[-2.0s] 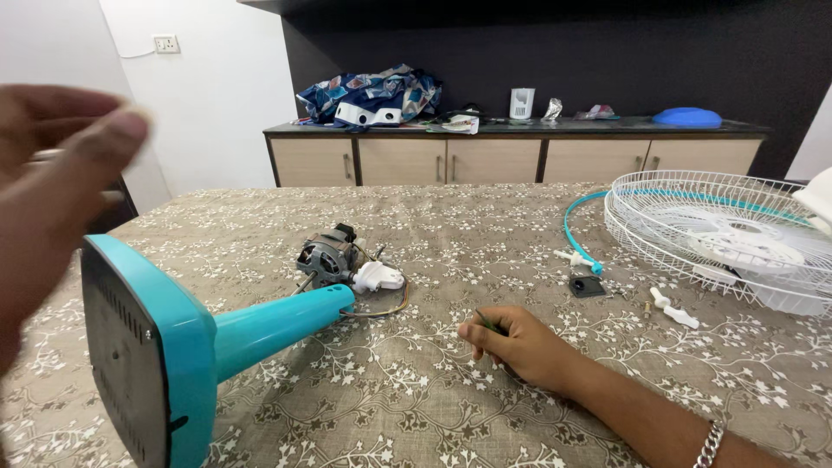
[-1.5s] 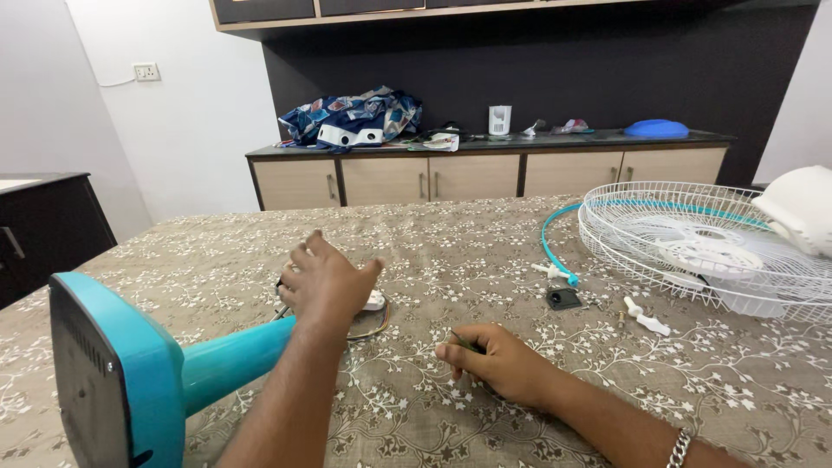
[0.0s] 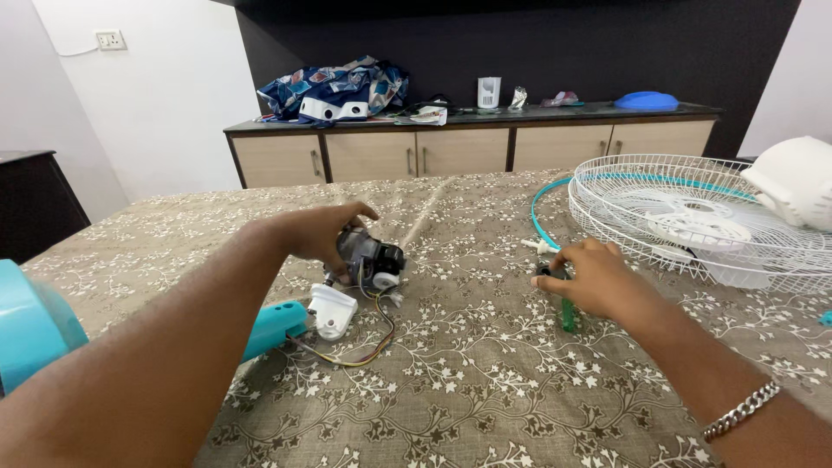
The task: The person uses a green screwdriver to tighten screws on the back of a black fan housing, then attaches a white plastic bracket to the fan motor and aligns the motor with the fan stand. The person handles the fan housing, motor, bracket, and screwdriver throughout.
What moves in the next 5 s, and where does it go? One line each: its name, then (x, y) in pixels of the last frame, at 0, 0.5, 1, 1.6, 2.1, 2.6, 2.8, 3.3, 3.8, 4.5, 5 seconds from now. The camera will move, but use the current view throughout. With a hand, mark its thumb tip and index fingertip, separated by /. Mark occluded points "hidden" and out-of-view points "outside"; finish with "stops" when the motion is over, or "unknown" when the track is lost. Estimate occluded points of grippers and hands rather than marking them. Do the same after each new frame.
grey metal fan motor: (368, 254) (392, 254) (391, 247) (410, 255) (406, 262) (405, 258) (411, 255) (443, 272) (447, 270) (444, 274) (440, 274)
green screwdriver: (567, 309) (561, 305) (552, 299) stops
left hand: (342, 279)/(375, 216) (345, 242)/(411, 213) (429, 274)/(358, 223) (398, 283)/(402, 222) (383, 270)/(358, 240) (379, 264)/(376, 248) (380, 262)/(376, 248) (406, 279)/(406, 260) (415, 311)/(418, 259) (414, 309)/(410, 262) (411, 309)/(410, 260)
right hand: (535, 285)/(555, 273) (501, 304)/(517, 293) (479, 317)/(495, 304) (471, 321)/(482, 309) (437, 296)/(459, 227) (412, 292)/(437, 246) (419, 289)/(445, 238) (443, 304)/(471, 245) (514, 247)/(526, 247) (548, 277)/(548, 259) (555, 274)/(565, 266)

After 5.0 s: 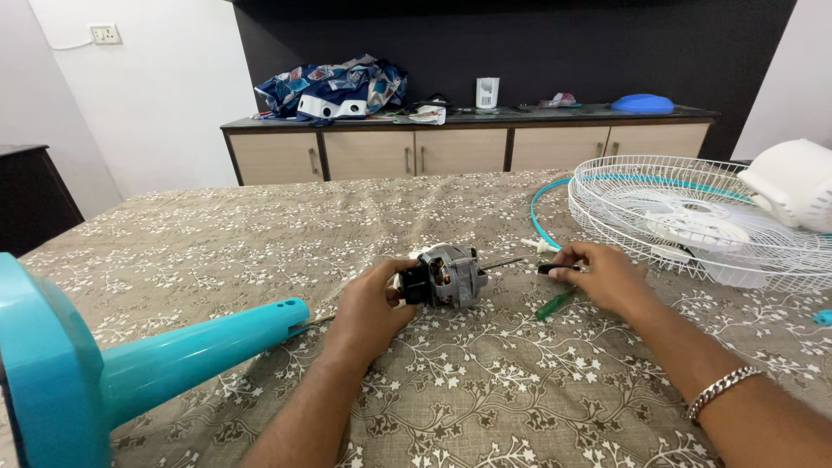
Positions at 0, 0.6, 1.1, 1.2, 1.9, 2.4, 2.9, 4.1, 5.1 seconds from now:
black plastic gearbox cover: (555, 268) (486, 237) (424, 298) (407, 303) (443, 375) stops
white plastic gear shaft: (541, 246) (541, 246) (541, 246) (541, 246) (542, 245) (519, 198) (433, 269) (416, 279) (435, 281)
left hand: (414, 311)/(413, 263) (391, 290)/(383, 252) (406, 292)/(412, 274) (392, 290)/(402, 274) (400, 282)/(392, 282) (389, 273)/(384, 269) (406, 288)/(401, 248) (398, 270)/(401, 260) (384, 268)/(385, 269)
right hand: (555, 278)/(564, 271) (499, 249)/(500, 247) (429, 324)/(447, 291) (442, 296)/(460, 290) (543, 250)/(543, 234) (517, 203)/(516, 200) (446, 273)/(443, 263) (441, 295)/(434, 274) (450, 298)/(441, 278)

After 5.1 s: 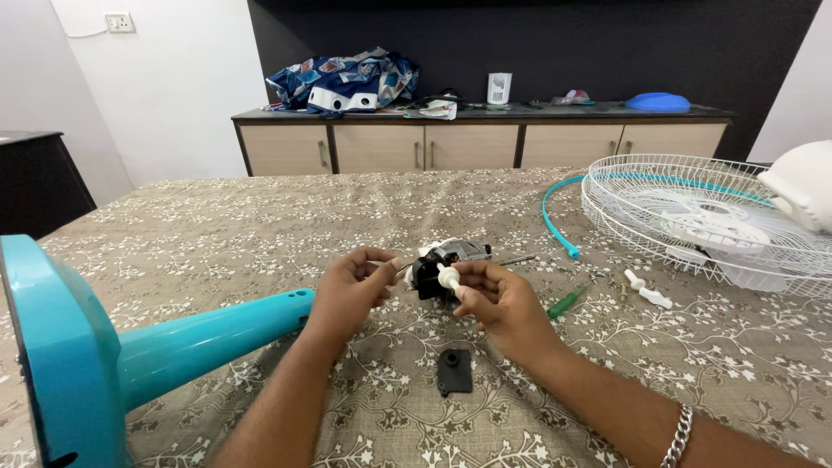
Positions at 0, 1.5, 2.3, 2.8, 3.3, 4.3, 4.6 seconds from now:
grey metal fan motor: (455, 259) (455, 259) (455, 259) (455, 259) (455, 259) (455, 259) (472, 259)
black plastic gearbox cover: (454, 372) (450, 282) (447, 281) (442, 290) (448, 287) (430, 283) (429, 284)
white plastic gear shaft: (449, 277) (465, 263) (454, 276) (448, 281) (448, 277) (431, 278) (430, 279)
left hand: (396, 263)/(397, 263) (440, 281)/(449, 257) (438, 286)/(430, 272) (358, 230)/(364, 247) (432, 305)/(427, 290) (427, 299)/(418, 264) (426, 304)/(420, 261)
right hand: (463, 294)/(453, 274) (471, 277)/(464, 270) (468, 283)/(455, 271) (451, 299)/(446, 277) (460, 290)/(444, 274) (445, 292)/(433, 277) (440, 288)/(428, 280)

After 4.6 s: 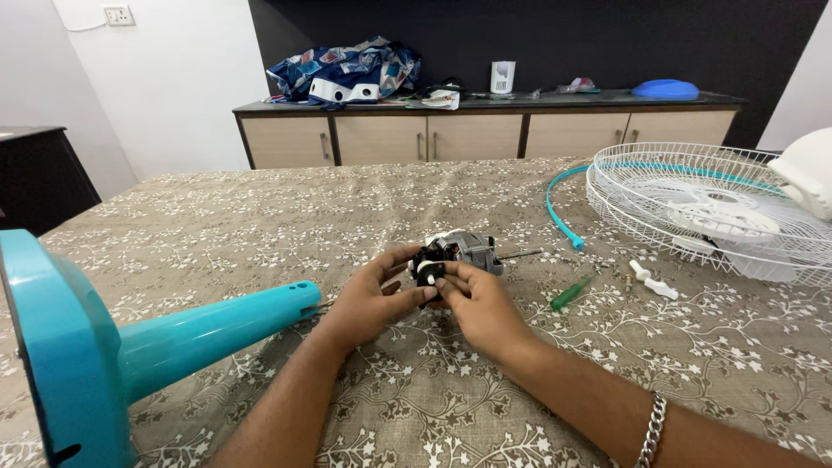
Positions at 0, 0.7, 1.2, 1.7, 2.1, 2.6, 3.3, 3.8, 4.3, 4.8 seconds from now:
left hand: (424, 297)/(418, 253) (427, 293)/(420, 255) (433, 291)/(424, 264) (426, 283)/(416, 250) (423, 272)/(426, 254) (422, 282)/(425, 256) (426, 285)/(423, 252) (430, 290)/(427, 254) (434, 285)/(426, 256) (434, 282)/(429, 251)
right hand: (439, 281)/(427, 273) (444, 281)/(430, 272) (448, 282)/(450, 271) (449, 271)/(448, 263) (447, 293)/(446, 263) (450, 301)/(441, 257) (444, 312)/(447, 271) (447, 314)/(435, 262) (581, 248)/(583, 244) (566, 263)/(569, 258)

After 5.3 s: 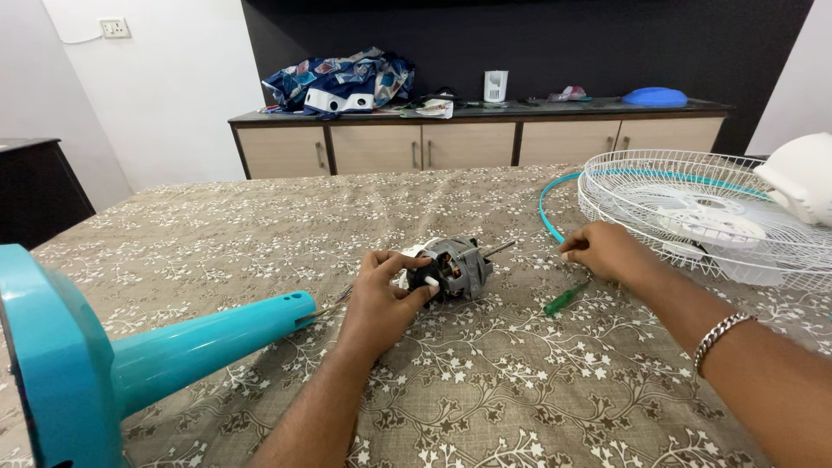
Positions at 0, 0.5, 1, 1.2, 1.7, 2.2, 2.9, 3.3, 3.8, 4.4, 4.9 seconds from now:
small metal screw: hidden hidden (514, 226) (467, 239) (437, 266) (434, 264) (436, 262) hidden hidden hidden (445, 264)
right hand: (562, 259)/(560, 256) (548, 260)/(548, 258) (515, 229)/(516, 228) (477, 244)/(478, 239) (443, 272)/(441, 263) (440, 269)/(439, 262) (438, 269)/(444, 262) (441, 275)/(443, 263) (439, 274)/(448, 257) (443, 280)/(448, 258) (451, 273)/(453, 258)

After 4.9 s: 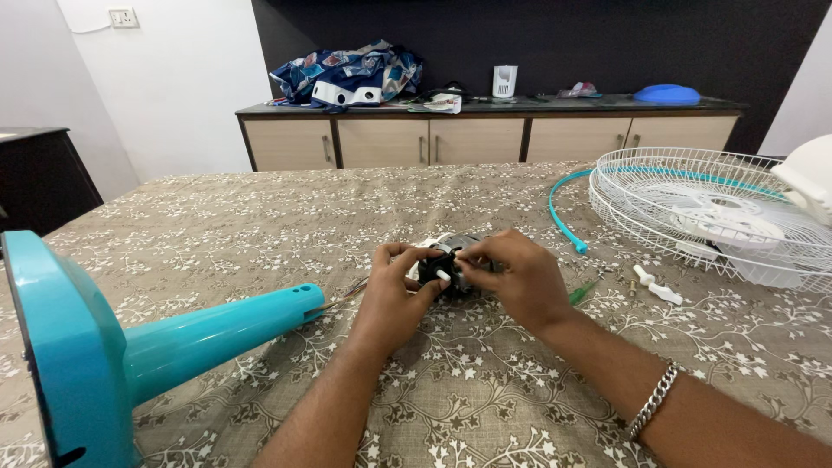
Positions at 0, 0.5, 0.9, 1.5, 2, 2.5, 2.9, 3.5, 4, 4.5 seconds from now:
small metal screw: hidden hidden hidden hidden (548, 217) (452, 264) (449, 264) (447, 261) hidden hidden
right hand: (461, 268)/(463, 253) (540, 236)/(543, 231) (590, 264)/(591, 262) (578, 266)/(572, 262) (547, 222)/(551, 219) (458, 270)/(456, 263) (460, 269)/(455, 264) (450, 267)/(456, 260) (541, 287)/(531, 265) (568, 295)/(550, 285)

